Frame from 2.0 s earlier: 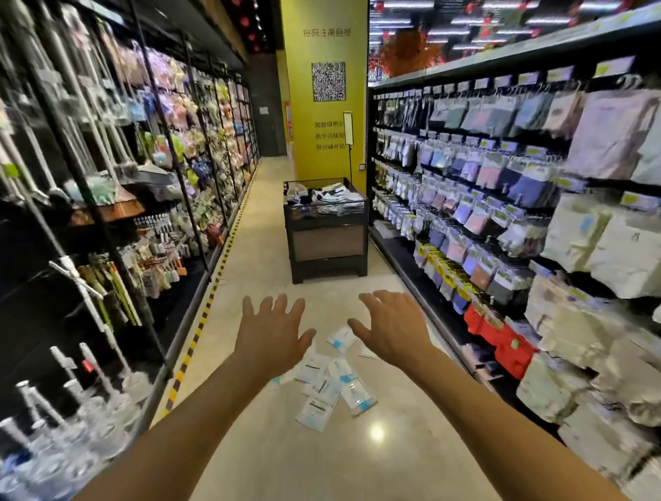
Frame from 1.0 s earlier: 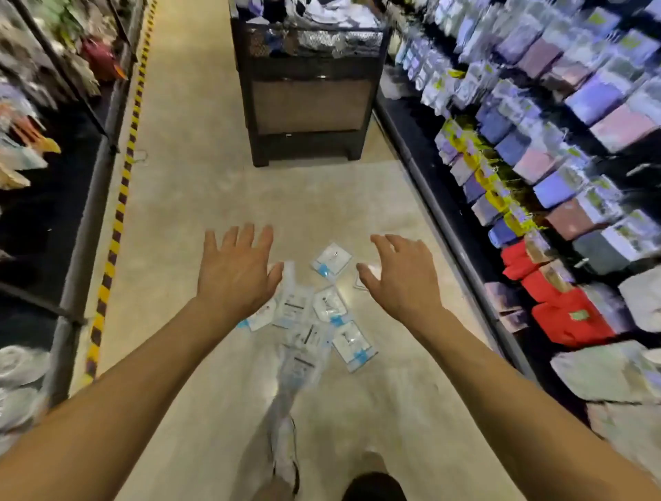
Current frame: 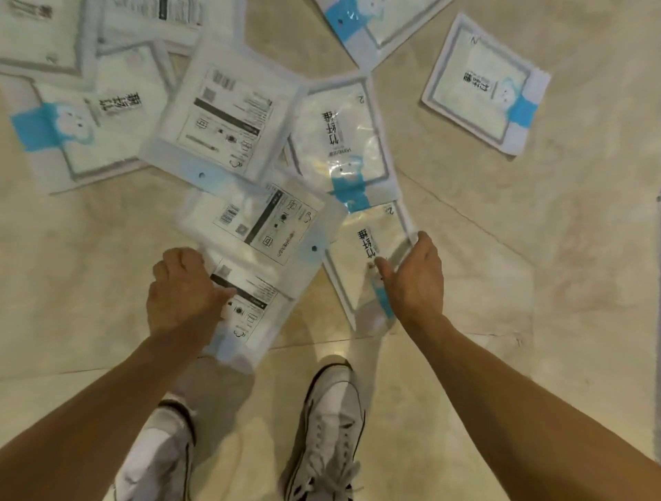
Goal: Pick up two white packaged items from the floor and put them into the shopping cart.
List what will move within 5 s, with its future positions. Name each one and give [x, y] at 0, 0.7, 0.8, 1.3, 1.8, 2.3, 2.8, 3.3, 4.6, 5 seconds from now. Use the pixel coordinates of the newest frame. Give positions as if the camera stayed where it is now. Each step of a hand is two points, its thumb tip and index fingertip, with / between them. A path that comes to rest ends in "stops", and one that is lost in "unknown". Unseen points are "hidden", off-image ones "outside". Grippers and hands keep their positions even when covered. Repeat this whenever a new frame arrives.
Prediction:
white flat packet with blue tab: [240, 313] [97, 422] hidden hidden hidden hidden hidden hidden hidden hidden
white flat packet with blue tab: [370, 263] [461, 329] outside hidden hidden hidden hidden hidden hidden hidden
left hand: [233, 299]/[192, 270] [32, 419]/[8, 326] unknown
right hand: [377, 260]/[413, 243] [519, 332]/[546, 313] outside unknown

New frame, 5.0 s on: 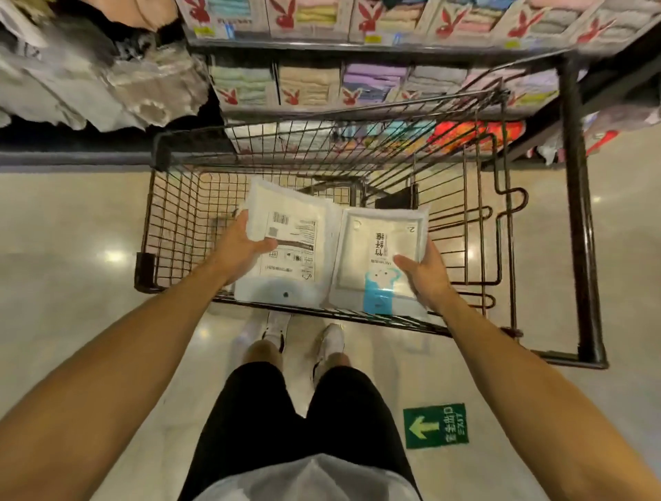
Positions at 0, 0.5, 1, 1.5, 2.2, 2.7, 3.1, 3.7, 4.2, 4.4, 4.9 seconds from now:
white flat packet with blue tab: [380, 260] [374, 258] [364, 250] stops
left hand: [275, 246]/[266, 219] [273, 252]/[251, 228] [267, 148]/[238, 113] unknown
right hand: [393, 262]/[404, 240] [388, 262]/[408, 246] [416, 149]/[434, 120] unknown

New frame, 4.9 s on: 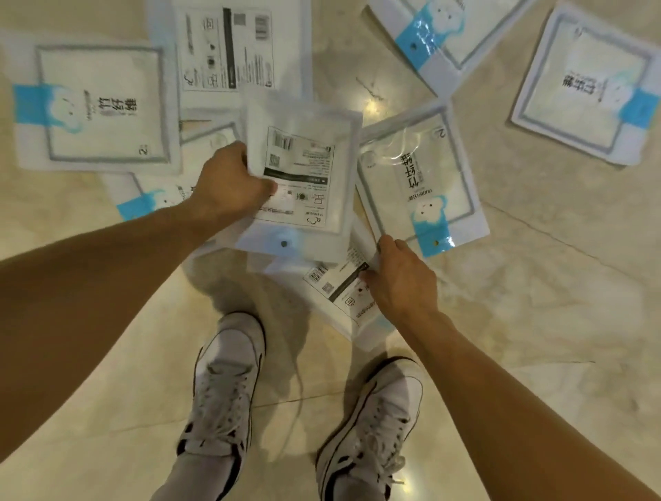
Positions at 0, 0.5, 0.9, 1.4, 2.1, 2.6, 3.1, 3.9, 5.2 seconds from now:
white flat packet with blue tab: [297, 178] hidden hidden hidden hidden hidden hidden hidden outside
white flat packet with blue tab: [336, 284] outside hidden hidden hidden hidden hidden hidden outside

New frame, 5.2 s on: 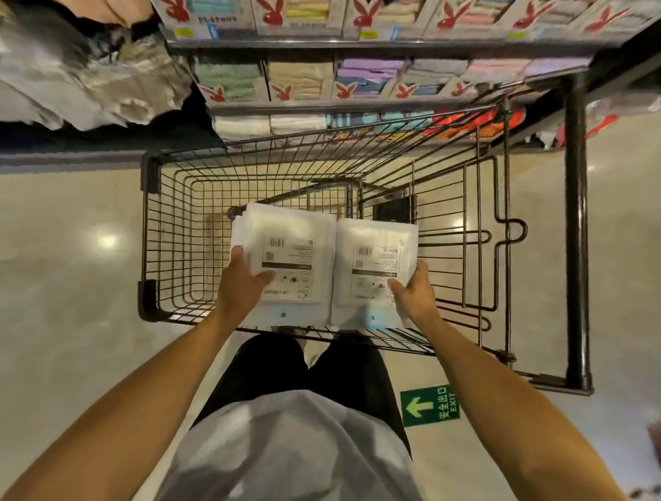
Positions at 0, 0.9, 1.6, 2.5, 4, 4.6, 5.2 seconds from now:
white flat packet with blue tab: [289, 267] [278, 276] stops
white flat packet with blue tab: [375, 274] [366, 288] stops
left hand: [273, 275]/[253, 254] [238, 393]/[161, 305] unknown
right hand: [390, 282]/[407, 263] [371, 374]/[392, 292] unknown

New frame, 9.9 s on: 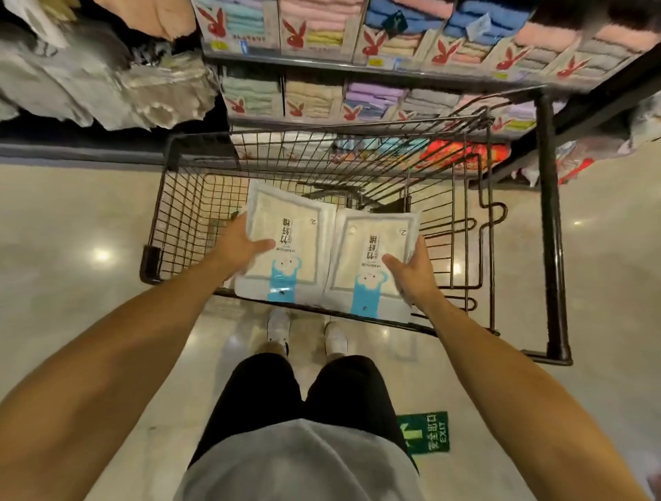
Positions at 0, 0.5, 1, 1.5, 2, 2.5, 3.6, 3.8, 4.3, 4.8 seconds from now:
white flat packet with blue tab: [286, 244] [295, 246] [300, 271] hidden hidden hidden hidden hidden hidden hidden
white flat packet with blue tab: [372, 263] [375, 263] [406, 288] hidden hidden hidden hidden hidden hidden hidden
left hand: [274, 247]/[264, 223] [280, 247]/[254, 229] [216, 142]/[177, 105] unknown
right hand: [384, 262]/[398, 239] [389, 261]/[409, 249] [310, 92]/[317, 52] unknown

